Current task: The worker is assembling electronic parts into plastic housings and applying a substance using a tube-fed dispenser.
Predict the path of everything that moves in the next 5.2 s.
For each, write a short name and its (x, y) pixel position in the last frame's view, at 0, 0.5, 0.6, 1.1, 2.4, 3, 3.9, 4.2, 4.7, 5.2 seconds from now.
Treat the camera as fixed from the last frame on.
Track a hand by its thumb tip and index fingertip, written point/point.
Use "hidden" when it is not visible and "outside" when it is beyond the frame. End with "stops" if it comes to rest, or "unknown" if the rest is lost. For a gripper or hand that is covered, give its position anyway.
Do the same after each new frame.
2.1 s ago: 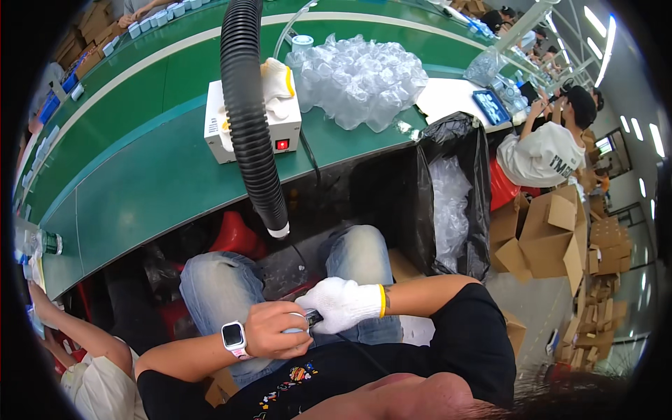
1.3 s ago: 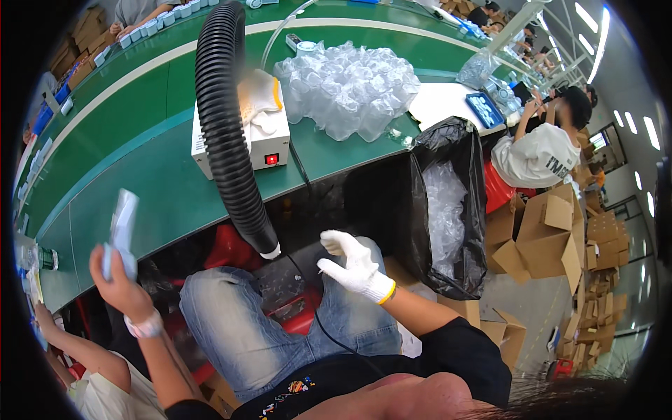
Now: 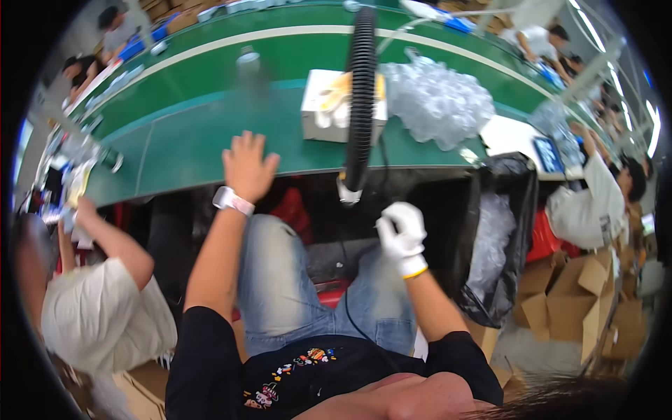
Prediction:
clear plastic cover: hidden hidden hidden (318, 219) (345, 245) (332, 214) (328, 245) (328, 231) (337, 222) (386, 226)
small clear plastic bag: hidden hidden hidden (316, 216) (488, 249) hidden hidden hidden hidden hidden
left hand: (273, 158)/(262, 140) (348, 251)/(348, 248) (346, 244)/(346, 242) (310, 205)/(333, 206) (351, 230)/(354, 218) (308, 203)/(318, 204) (336, 239)/(337, 226) (330, 234)/(322, 224) (326, 223)/(327, 215) (325, 217)/(322, 234)
right hand: (384, 219)/(388, 212) (399, 95)/(402, 87) (395, 96)/(401, 91) (322, 231)/(329, 214) (490, 238)/(494, 234) (414, 240)/(430, 222) (337, 231)/(324, 234) (325, 248)/(328, 227) (333, 238)/(337, 226) (382, 233)/(390, 228)

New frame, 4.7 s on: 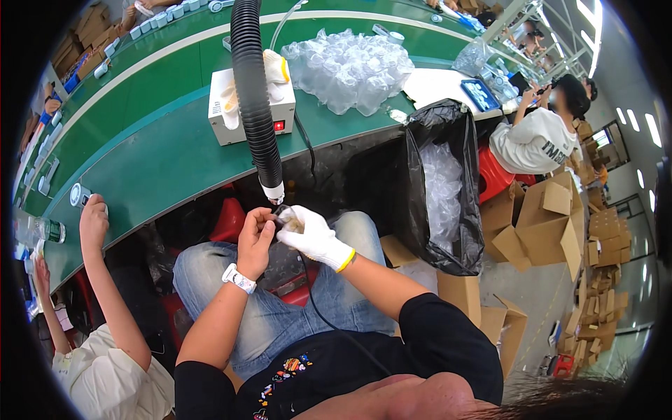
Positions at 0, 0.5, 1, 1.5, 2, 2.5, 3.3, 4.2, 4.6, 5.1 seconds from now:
light blue handheld fan: (81, 196) (81, 196) (81, 196) (81, 196) (81, 196) (81, 196) (101, 197) (268, 216) (249, 228) (260, 259)
clear plastic cover: (281, 217) (334, 206) (319, 213) (315, 219) (311, 217) (315, 211) (270, 191) (286, 247) hidden hidden
left hand: (270, 222)/(270, 214) (268, 216)/(271, 233) (252, 214)/(258, 235) (191, 169)/(180, 157) (181, 155)/(162, 141) (186, 152)/(166, 143) (110, 190)/(88, 189) (272, 211)/(253, 196) (237, 217)/(240, 200) (264, 255)/(256, 238)
right hand: (283, 235)/(283, 221) (332, 215)/(339, 207) (323, 224)/(326, 215) (320, 227)/(322, 220) (315, 224)/(317, 217) (316, 221)/(319, 212) (278, 218)/(269, 195) (284, 255)/(289, 218) (293, 242)/(272, 227) (298, 266)/(285, 232)

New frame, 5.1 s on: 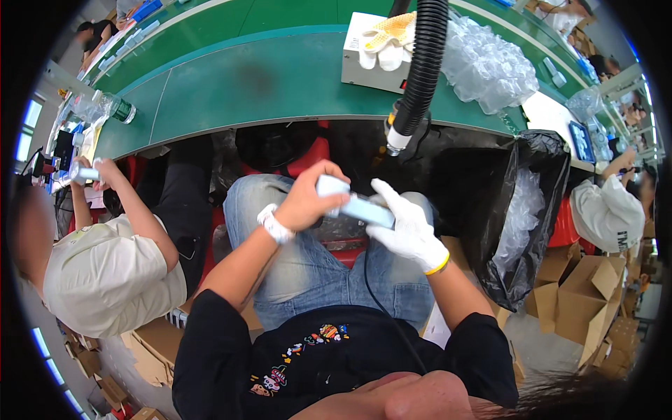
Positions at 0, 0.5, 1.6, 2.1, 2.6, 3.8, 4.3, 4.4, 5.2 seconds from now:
light blue handheld fan: (352, 202) (364, 262) (249, 38) (258, 14) (313, 1) stops
light blue handheld fan: (84, 174) (84, 174) (84, 174) (84, 174) (84, 174) (84, 174) (84, 174) (84, 174) (334, 127)
small clear plastic bag: hidden hidden hidden (439, 17) (367, 184) (523, 174) hidden hidden hidden
left hand: (346, 202)/(344, 183) (367, 276)/(366, 263) (251, 58)/(234, 48) (266, 24)/(249, 14) (345, 165)/(365, 163) (377, 168)/(378, 152) (363, 212)/(358, 199) (342, 196)/(337, 184) (349, 130)/(347, 118)
right hand: (373, 226)/(375, 188) (374, 268)/(370, 253) (459, 50)/(459, 36) (449, 27)/(447, 22) (362, 198)/(375, 168) (508, 186)/(509, 174) (377, 186)/(366, 173) (368, 176)/(364, 155) (367, 199)/(381, 167)

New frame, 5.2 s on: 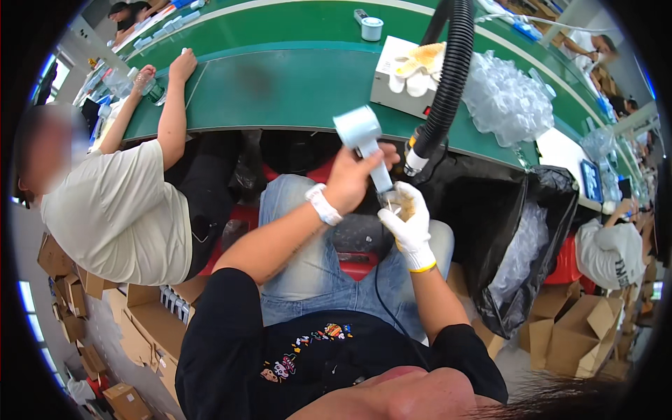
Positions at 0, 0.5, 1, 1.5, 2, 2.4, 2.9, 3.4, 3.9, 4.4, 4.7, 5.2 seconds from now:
light blue handheld fan: (364, 142) (389, 180) (364, 169) (364, 190) (359, 275) (359, 279) (356, 311) (355, 232) (371, 20) (388, 15) (400, 12) (400, 12)
left hand: (373, 147)/(372, 136) (383, 185)/(374, 158) (362, 170)/(351, 146) (349, 168)/(354, 152) (362, 281)/(372, 261) (362, 291)/(369, 275) (355, 322)/(369, 311) (353, 247)/(353, 214) (312, 36)/(296, 27) (263, 20)/(250, 11) (321, 44)/(304, 32) unknown
right hand: (381, 214)/(398, 186) (389, 216)/(404, 196) (405, 193)/(373, 192) (386, 215)/(394, 183) (374, 282)/(368, 263) (373, 283)/(370, 271) (372, 312)/(368, 294) (378, 254)/(375, 225) (502, 154)/(511, 152) (501, 154)/(508, 150) (496, 155)/(506, 152) (495, 153)/(505, 149)

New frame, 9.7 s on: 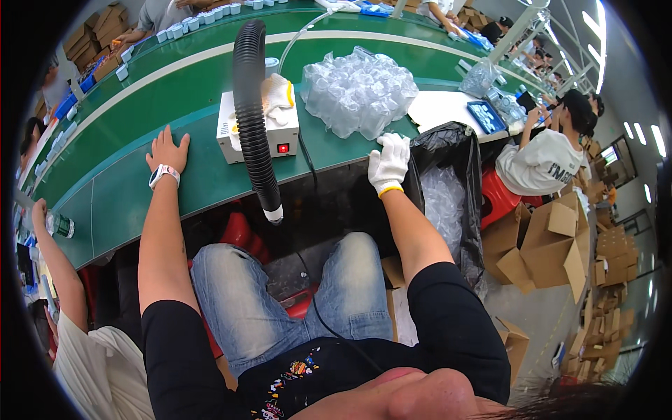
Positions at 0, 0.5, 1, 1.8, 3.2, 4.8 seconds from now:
left hand: (186, 137)/(167, 128) (187, 136)/(168, 128) (187, 136)/(169, 126) (185, 138)/(169, 131) (188, 140)/(172, 133) (193, 181)/(179, 160)

